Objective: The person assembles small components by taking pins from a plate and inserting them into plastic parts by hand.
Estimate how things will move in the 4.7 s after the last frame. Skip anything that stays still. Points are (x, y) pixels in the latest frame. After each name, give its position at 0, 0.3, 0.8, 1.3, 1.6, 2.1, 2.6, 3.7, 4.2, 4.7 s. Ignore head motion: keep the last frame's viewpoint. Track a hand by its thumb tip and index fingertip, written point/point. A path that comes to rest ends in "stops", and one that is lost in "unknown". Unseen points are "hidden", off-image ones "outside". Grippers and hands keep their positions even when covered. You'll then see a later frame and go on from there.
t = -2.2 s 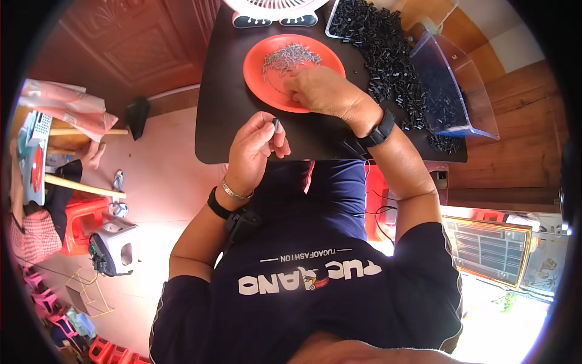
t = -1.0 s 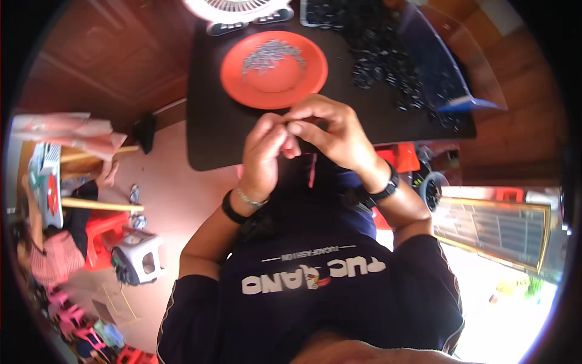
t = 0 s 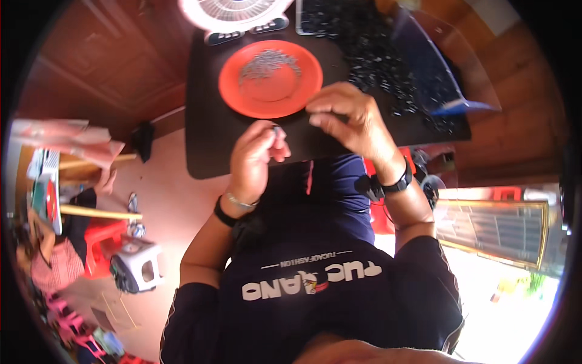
small black plastic part: (275, 131) (278, 129) (274, 131) (274, 131) (274, 131) (276, 133) (278, 133) (288, 142) stops
small black plastic cap: hidden hidden hidden hidden hidden hidden (325, 35) (294, 136) (290, 136) (287, 135)
left hand: (268, 131)/(281, 133) (269, 126)/(282, 132) (266, 128)/(279, 134) (266, 128)/(279, 135) (266, 129)/(278, 135) (268, 130)/(280, 136) (270, 129)/(282, 138) (279, 140)/(291, 146) stops
right hand: (317, 119)/(315, 109) (375, 62)/(374, 57) (362, 65)/(362, 64) (357, 68)/(357, 64) (357, 69)/(356, 67) (327, 39)/(325, 39) (332, 34)/(326, 34) (300, 132)/(292, 125) (296, 135)/(291, 130) (292, 135)/(293, 131)

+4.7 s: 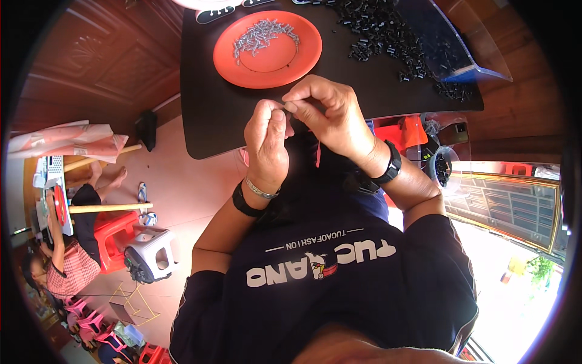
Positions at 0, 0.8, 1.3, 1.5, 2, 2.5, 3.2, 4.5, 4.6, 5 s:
small black plastic part: hidden hidden hidden hidden hidden hidden hidden (283, 109) (261, 105) (249, 103)
left hand: (280, 109)/(287, 116) (276, 102)/(289, 101) (274, 103)/(280, 110) (272, 105)/(286, 109) (274, 102)/(288, 108) (276, 105)/(290, 111) (278, 106)/(290, 113) (274, 115)/(287, 115) (252, 109)/(264, 111) (241, 105)/(253, 108)
right hand: (290, 105)/(291, 101) (294, 111)/(290, 86) (290, 112)/(288, 98) (292, 111)/(293, 97) (442, 4)/outside (362, 47)/(360, 42) (357, 38)/(356, 35) (294, 109)/(281, 99) (273, 64)/(267, 60) (262, 53)/(265, 48)

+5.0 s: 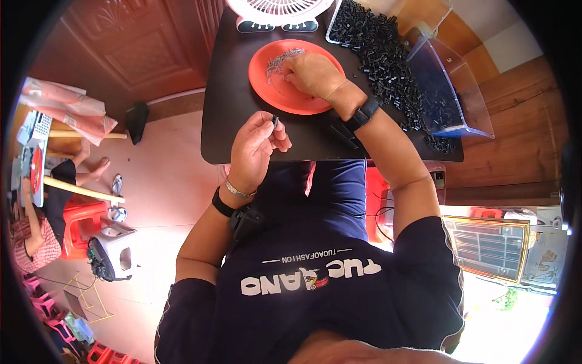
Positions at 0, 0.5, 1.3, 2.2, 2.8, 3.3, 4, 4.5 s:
small black plastic part: (275, 121) (284, 121) (296, 130) (293, 122) (301, 128) (318, 140) (310, 137) (313, 131)
small grey pin: hidden (301, 78) (299, 125) hidden hidden hidden hidden hidden
small black plastic cap: hidden hidden hidden hidden (351, 81) (325, 136) (313, 133) hidden
left hand: (267, 121)/(277, 127) (277, 121)/(287, 128) (292, 127)/(299, 134) (286, 122)/(297, 126) (296, 127)/(303, 133) (315, 137)/(315, 147) (310, 137)/(306, 138) (304, 128)/(311, 131)
right hand: (287, 77)/(290, 73) (306, 84)/(307, 79) (304, 126)/(300, 125) (361, 66)/(356, 64) (355, 77)/(352, 80) (329, 126)/(324, 133) (317, 122)/(315, 131) (319, 139)/(322, 117)

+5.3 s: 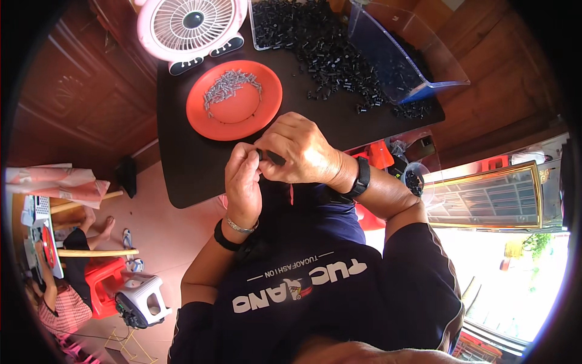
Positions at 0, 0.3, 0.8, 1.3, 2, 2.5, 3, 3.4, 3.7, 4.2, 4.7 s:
small black plastic part: hidden hidden hidden hidden (258, 154) (215, 154) (216, 155) (237, 150) (248, 151) stops
small grey pin: hidden hidden hidden hidden hidden hidden hidden (235, 143) (247, 147) hidden hidden
left hand: (252, 151)/(260, 155) (247, 148)/(260, 147) (232, 151)/(244, 155) (237, 151)/(247, 154) (248, 154)/(260, 160) (209, 157)/(222, 160) (211, 159)/(223, 160) (231, 153)/(242, 156) (245, 153)/(252, 157) stops
right hand: (268, 158)/(263, 146) (326, 77)/(333, 62) (351, 66)/(349, 61) (334, 88)/(329, 82) (265, 152)/(258, 147) (218, 113)/(216, 107) (221, 108)/(220, 104) (240, 137)/(235, 141) (256, 144)/(250, 146) (317, 93)/(314, 88) (318, 96)/(317, 91)

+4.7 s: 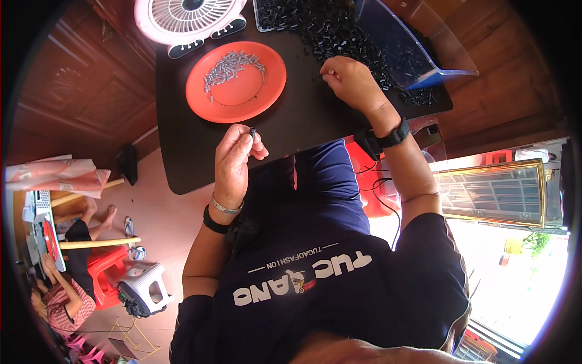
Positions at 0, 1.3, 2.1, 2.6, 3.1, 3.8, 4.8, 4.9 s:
left hand: (247, 134)/(257, 138) (254, 135)/(265, 141) (249, 136)/(259, 134) (250, 128)/(266, 126) (238, 132)/(252, 133) (244, 134)/(257, 137) (261, 137)/(270, 144) (255, 138)/(265, 145)
right hand: (324, 78)/(323, 73) (265, 134)/(259, 121) (268, 141)/(261, 125) (312, 87)/(316, 70) (379, 33)/(377, 28) (319, 48)/(319, 47) (271, 137)/(266, 132) (264, 134)/(260, 127)

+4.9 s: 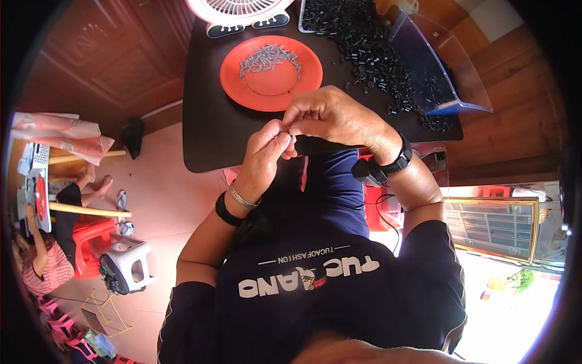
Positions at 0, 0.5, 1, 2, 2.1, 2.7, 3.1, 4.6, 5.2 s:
small black plastic part: (287, 131) (247, 121) (260, 122) (284, 125) (284, 124) (286, 126) (285, 126) (295, 128) (299, 128)
left hand: (285, 130)/(292, 139) (239, 120)/(253, 125) (254, 123)/(266, 127) (281, 121)/(287, 130) (280, 122)/(287, 130) (281, 126)/(288, 131) (282, 126)/(288, 131) (291, 127)/(298, 132) (294, 127)/(301, 133)
right hand: (295, 128)/(292, 121) (249, 83)/(252, 79) (266, 111)/(263, 114) (304, 133)/(299, 120) (322, 117)/(318, 106) (364, 77)/(359, 71) (407, 87)/(410, 79) (379, 103)/(379, 94) (367, 89)/(364, 86)

